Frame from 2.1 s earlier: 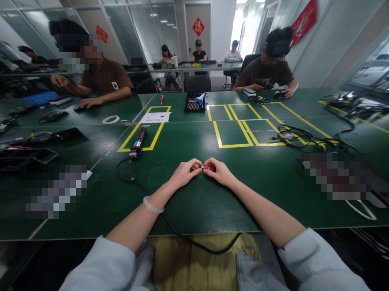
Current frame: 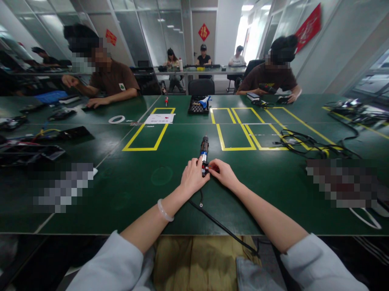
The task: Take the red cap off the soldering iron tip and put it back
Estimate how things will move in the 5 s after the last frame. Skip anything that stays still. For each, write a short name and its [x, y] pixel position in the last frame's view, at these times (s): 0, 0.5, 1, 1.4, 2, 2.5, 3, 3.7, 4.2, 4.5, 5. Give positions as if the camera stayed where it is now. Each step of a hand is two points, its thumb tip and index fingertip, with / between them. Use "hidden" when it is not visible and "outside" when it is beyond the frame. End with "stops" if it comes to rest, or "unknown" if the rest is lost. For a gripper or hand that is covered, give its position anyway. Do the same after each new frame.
black corded soldering iron: [204, 154] [205, 153] [205, 152] [181, 148] [143, 140] stops
small red cap: [207, 168] [208, 168] hidden hidden hidden [176, 151] [207, 170] stops
left hand: [207, 174]/[203, 157] [210, 169]/[204, 156] [208, 169]/[204, 154] [183, 164]/[180, 152] [144, 152]/[139, 146] [176, 152]/[177, 151] [206, 169]/[210, 162] [207, 171]/[207, 168] [182, 155]/[181, 149] [147, 151]/[135, 146] [148, 156]/[141, 149]
right hand: [210, 170]/[209, 169] [211, 167]/[210, 171] [214, 163]/[213, 167] [213, 166]/[212, 169] [212, 167]/[211, 170] [212, 168]/[210, 170] [206, 174]/[206, 171] [208, 169]/[208, 167] stops

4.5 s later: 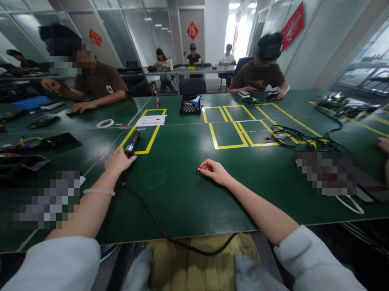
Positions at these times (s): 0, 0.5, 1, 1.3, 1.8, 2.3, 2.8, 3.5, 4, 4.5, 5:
black corded soldering iron: [132, 144] [134, 145] [173, 153] [189, 155] [194, 157] [195, 155] [177, 152] [133, 147] stops
small red cap: [198, 171] [198, 169] [198, 169] [200, 168] [199, 171] [199, 169] hidden hidden [164, 153] [197, 173] [198, 171]
left hand: [137, 155]/[125, 151] [139, 160]/[132, 154] [179, 168]/[173, 159] [195, 174]/[190, 162] [198, 177]/[194, 162] [200, 173]/[194, 158] [178, 168]/[173, 154] [137, 158]/[130, 150] [164, 154]/[164, 153] [198, 172]/[201, 163] [198, 173]/[201, 162]

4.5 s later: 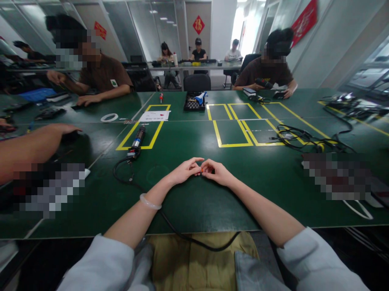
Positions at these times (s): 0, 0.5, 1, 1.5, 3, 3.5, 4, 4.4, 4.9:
black corded soldering iron: [137, 140] [137, 140] [137, 140] [137, 140] [176, 148] [199, 154] [201, 154] [201, 153] [171, 146]
left hand: [202, 169]/[204, 161] [202, 170]/[205, 159] [203, 172]/[206, 159] [201, 166]/[202, 166] [180, 165]/[175, 152] [201, 174]/[199, 161] [204, 174]/[200, 157] [203, 170]/[199, 155] [173, 158]/[166, 147]
right hand: [202, 175]/[201, 170] [204, 171]/[204, 168] [204, 166]/[205, 168] [203, 169]/[204, 167] [204, 169]/[205, 168] [205, 171]/[205, 170] [204, 170]/[204, 171] [204, 170]/[202, 167] [207, 167]/[204, 165]

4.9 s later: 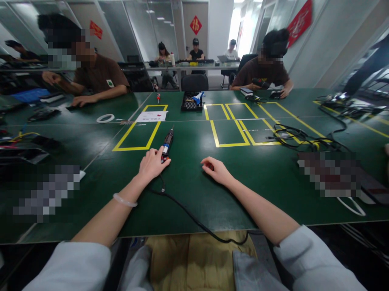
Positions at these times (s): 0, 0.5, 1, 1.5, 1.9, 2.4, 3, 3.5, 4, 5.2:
black corded soldering iron: [167, 146] [133, 141] [129, 141] [129, 141] [129, 141] [129, 141] [129, 141] [131, 141] [133, 142] [193, 154]
left hand: [170, 159]/[163, 148] [137, 152]/[128, 146] [136, 146]/[131, 147] [200, 167]/[201, 164] [199, 170]/[199, 166] [198, 167]/[199, 164] [197, 165]/[198, 163] [138, 155]/[126, 146] [140, 157]/[131, 150] [199, 176]/[195, 161]

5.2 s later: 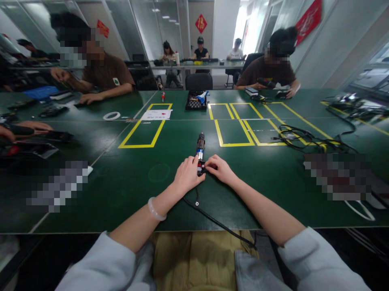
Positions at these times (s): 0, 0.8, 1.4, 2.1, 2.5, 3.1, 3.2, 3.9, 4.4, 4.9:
black corded soldering iron: [200, 152] [196, 149] [146, 137] [137, 139] [137, 139] [137, 139] [137, 139] [137, 139] [137, 138] [155, 141]
small red cap: [204, 166] hidden hidden [164, 148] [204, 168] [204, 168] [203, 170] [204, 165] stops
left hand: [204, 174]/[200, 160] [196, 166]/[193, 151] [146, 150]/[139, 143] [164, 145]/[164, 145] [204, 168]/[203, 165] [203, 168]/[203, 165] [204, 169]/[204, 165] [189, 157]/[188, 154] [141, 154]/[134, 145] [162, 157]/[154, 147]

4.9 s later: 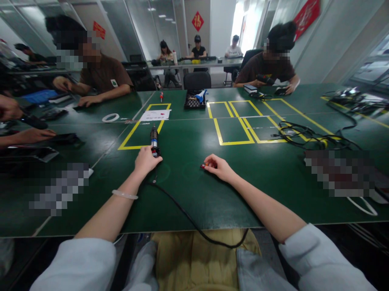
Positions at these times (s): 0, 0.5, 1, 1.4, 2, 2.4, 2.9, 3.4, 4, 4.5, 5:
black corded soldering iron: [154, 141] [192, 151] [200, 152] [200, 150] [180, 145] [147, 138] [137, 139] stops
small red cap: [203, 166] [203, 164] [203, 166] [202, 165] hidden hidden hidden [195, 161] [203, 166] stops
left hand: [161, 157]/[153, 147] [195, 171]/[193, 157] [202, 175]/[200, 158] [204, 169]/[199, 154] [178, 160]/[173, 148] [149, 150]/[143, 143] [140, 147]/[136, 146] [195, 158]/[197, 156] [203, 169]/[202, 166] [204, 170]/[204, 166] [193, 159]/[194, 155]

